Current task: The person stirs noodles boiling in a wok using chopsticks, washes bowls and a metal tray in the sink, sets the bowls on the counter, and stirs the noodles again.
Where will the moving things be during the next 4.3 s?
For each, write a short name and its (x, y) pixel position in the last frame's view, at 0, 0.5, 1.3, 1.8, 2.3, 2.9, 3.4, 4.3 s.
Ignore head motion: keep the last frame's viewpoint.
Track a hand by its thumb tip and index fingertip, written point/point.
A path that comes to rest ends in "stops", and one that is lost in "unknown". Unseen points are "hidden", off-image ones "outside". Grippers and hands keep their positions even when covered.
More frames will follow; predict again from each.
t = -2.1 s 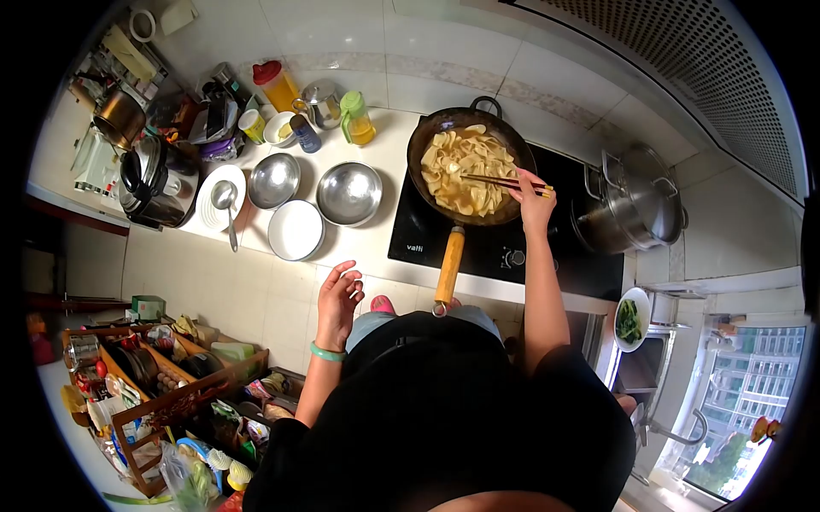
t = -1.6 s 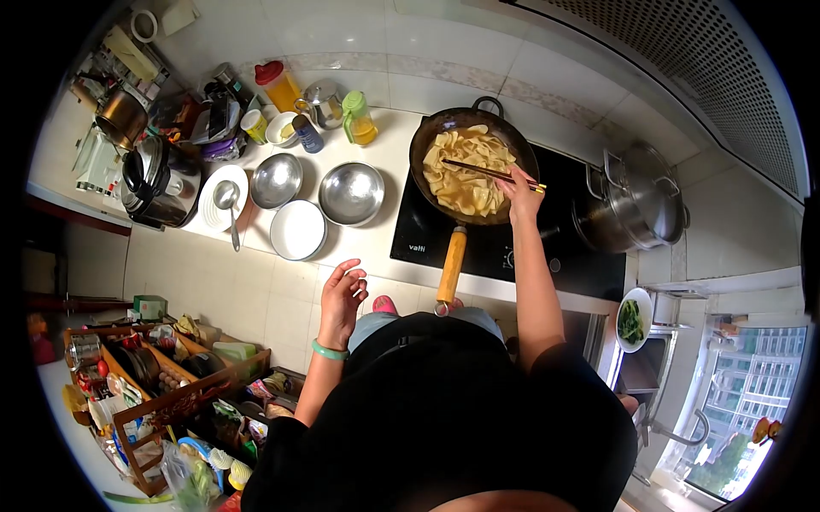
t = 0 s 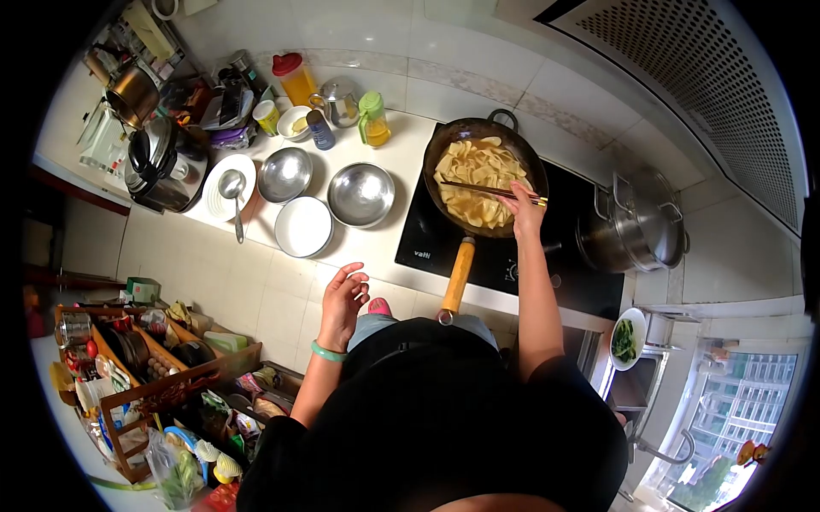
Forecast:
dark wooden chopsticks: (495, 191) (486, 188) (480, 184) (480, 163) (457, 183) (477, 241) (488, 279) (533, 262)
single wide noodle: hidden hidden (432, 170) (429, 146) (398, 169) (413, 252) (405, 300) (423, 308)
left hand: (358, 279)/(361, 266) (354, 285)/(356, 272) (347, 292)/(349, 279) (352, 285)/(355, 272) (322, 262)/(325, 254) (333, 262)/(336, 255) (324, 256)/(334, 254) (332, 254)/(341, 253)
right hand: (516, 185)/(513, 182) (506, 179)/(502, 174) (503, 184)/(499, 182) (512, 168)/(505, 163) (501, 176)/(495, 170) (539, 192)/(526, 181) (561, 198)/(551, 200) (578, 198)/(573, 193)

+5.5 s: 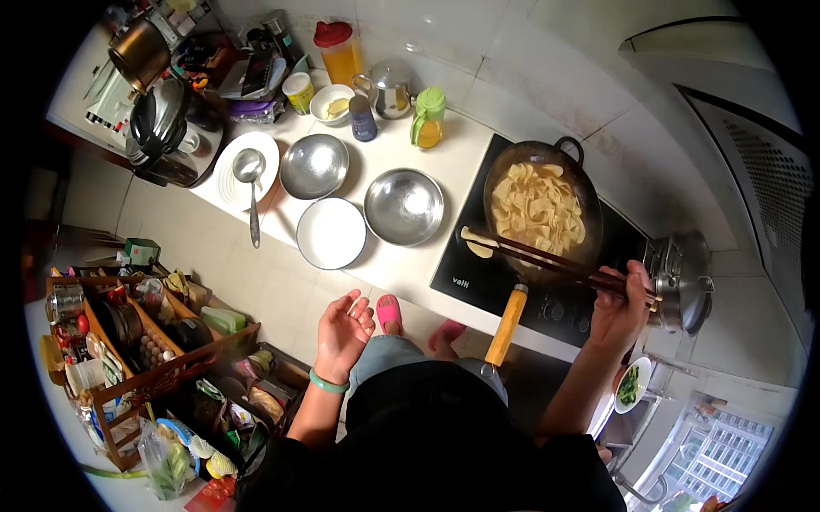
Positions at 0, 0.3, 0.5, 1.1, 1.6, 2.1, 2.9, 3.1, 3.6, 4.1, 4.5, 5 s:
dark wooden chopsticks: (561, 265) (562, 258) (564, 255) (572, 263) (600, 444) (647, 458) (610, 444) (649, 441) (614, 452) (633, 448) (659, 424) (618, 276)
single wide noodle: (478, 243) (475, 235) (478, 230) (482, 239) (511, 451) (504, 475) (515, 467) (516, 486) (520, 489) outside hidden hidden
left hand: (346, 296)/(357, 291) (344, 303)/(355, 297) (346, 304)/(356, 298) (354, 297)/(365, 291) (361, 296)/(370, 292) (367, 298)/(377, 295) (365, 294)/(375, 291) (366, 293)/(376, 290) (369, 292)/(379, 288) (376, 295)/(388, 291) (385, 300)/(396, 296) (370, 309)/(381, 303)
right hand: (638, 276)/(631, 257) (632, 270)/(623, 253) (634, 267)/(624, 250) (645, 272)/(638, 255) (703, 374)/(712, 360) (705, 398)/(715, 392) (699, 376)/(708, 365) (706, 383)/(712, 382) (703, 376)/(703, 381) (703, 393)/(711, 385) (709, 389)/(705, 390) (614, 260)/(612, 255)

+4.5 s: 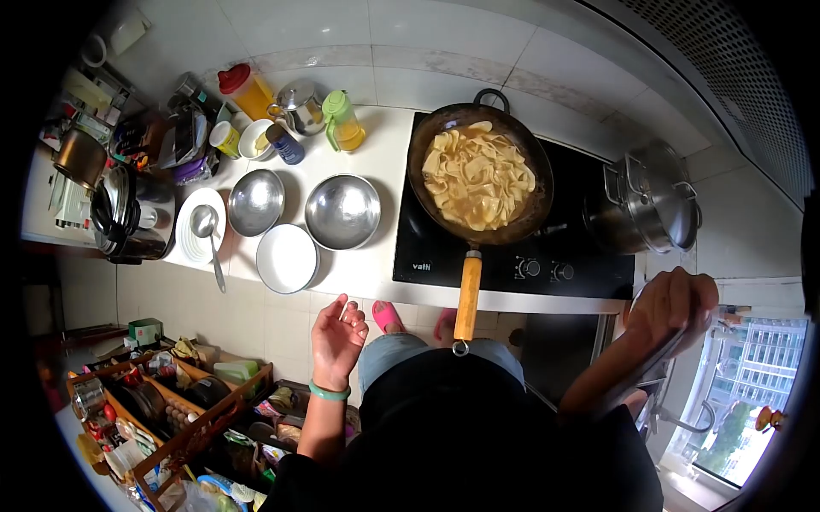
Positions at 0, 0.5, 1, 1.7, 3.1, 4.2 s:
dark wooden chopsticks: (647, 371) (576, 211) (531, 193) (544, 202) (611, 225) (619, 243)
batch of wide noodles: (478, 175) (478, 175) (469, 176) (474, 177) (491, 185) (491, 185)
black stove knob: (529, 268) (529, 268) (529, 268) (529, 268) (531, 268) (515, 250)
left hand: (334, 305)/(343, 298) (324, 318)/(332, 310) (336, 325)/(343, 317) (341, 321)/(349, 313) (547, 281)/(535, 269) (528, 267)/(525, 254)
right hand: (703, 313)/(698, 315) (566, 195)/(562, 191) (532, 182)/(526, 180) (551, 192)/(546, 185) (626, 220)/(619, 210) (636, 239)/(627, 229)

